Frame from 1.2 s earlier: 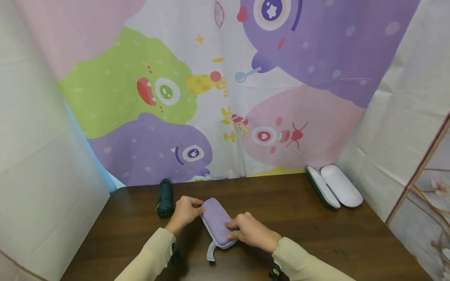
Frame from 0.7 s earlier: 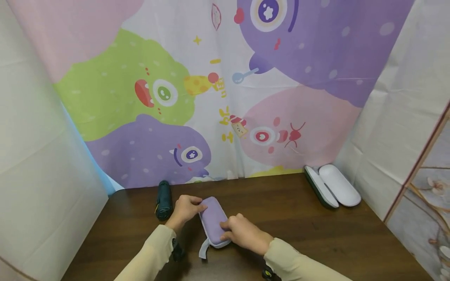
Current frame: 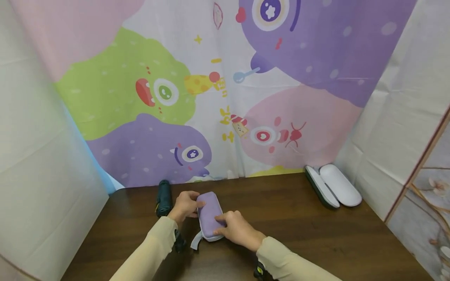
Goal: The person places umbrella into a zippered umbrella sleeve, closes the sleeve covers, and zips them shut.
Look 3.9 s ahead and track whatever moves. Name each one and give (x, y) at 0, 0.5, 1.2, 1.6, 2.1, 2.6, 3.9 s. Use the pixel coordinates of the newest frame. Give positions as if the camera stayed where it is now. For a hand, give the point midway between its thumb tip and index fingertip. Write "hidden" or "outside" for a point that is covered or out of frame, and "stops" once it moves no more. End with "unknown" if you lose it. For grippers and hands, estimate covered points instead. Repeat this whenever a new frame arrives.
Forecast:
purple zippered umbrella case: (210, 215) (210, 213) (206, 209) (205, 207) (203, 204) (202, 201) (201, 196)
left hand: (201, 196) (200, 196) (198, 192) (197, 190) (196, 187) (196, 185) (193, 185)
right hand: (213, 220) (214, 216) (209, 214) (208, 212) (205, 212) (204, 210) (203, 205)

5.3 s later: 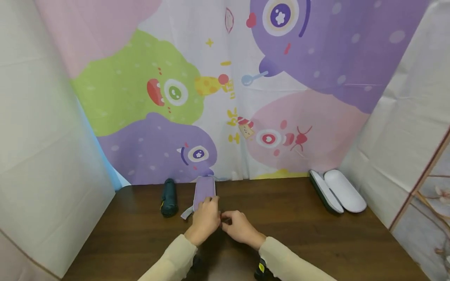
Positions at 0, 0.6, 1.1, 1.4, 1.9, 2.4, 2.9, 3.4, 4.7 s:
green zippered case with white lining: (336, 191) (336, 191) (336, 191) (336, 191) (336, 191) (336, 191) (335, 190) (335, 191) (320, 197)
left hand: (216, 202) (232, 236) (250, 241) (258, 231) (264, 210) (277, 200) (285, 201) (287, 207) (279, 210)
right hand: (217, 217) (262, 225) (295, 196) (313, 179) (333, 168) (337, 177) (341, 180) (346, 184) (336, 197)

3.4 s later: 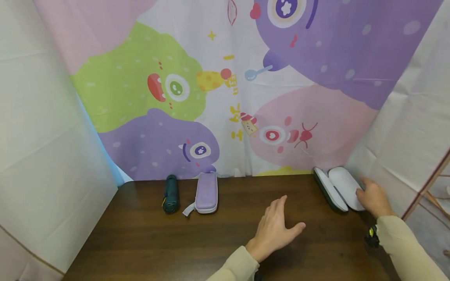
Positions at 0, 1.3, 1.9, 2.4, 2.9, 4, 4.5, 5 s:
green zippered case with white lining: (340, 189) (324, 195) (301, 202) (288, 208) (283, 212) (264, 220) (260, 225) (252, 227)
left hand: (290, 205) (282, 207) (279, 206) (270, 205) (261, 210) (241, 219) (236, 223) (229, 226)
right hand: (352, 182) (341, 196) (317, 201) (302, 205) (296, 208) (278, 215) (271, 207) (263, 206)

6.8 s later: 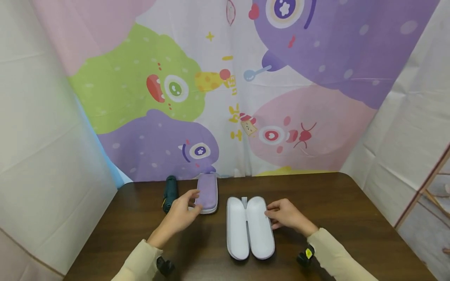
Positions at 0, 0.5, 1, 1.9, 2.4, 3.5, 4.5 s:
left hand: (201, 195) (185, 183) (177, 180) (172, 189) (173, 193) (171, 192) (172, 198)

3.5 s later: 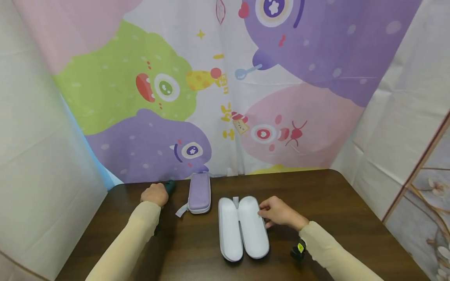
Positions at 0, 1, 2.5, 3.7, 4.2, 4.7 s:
green zippered case with white lining: (243, 228) (242, 228) (240, 225) (238, 222) (238, 221) (236, 218)
dark green folded umbrella: (164, 194) (163, 195) (181, 193) (221, 205) (226, 209) (223, 216)
left hand: (163, 193) (164, 199) (181, 197) (221, 207) (225, 210) (223, 216)

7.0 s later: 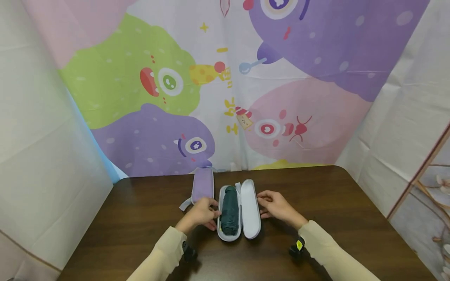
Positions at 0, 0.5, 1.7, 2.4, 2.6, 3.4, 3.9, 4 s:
left hand: (218, 206) (221, 202) (221, 203) (221, 201) (221, 202) (224, 201) (223, 192) (224, 190)
right hand: (253, 196) (253, 195) (244, 197) (241, 197) (240, 197) (237, 198) stops

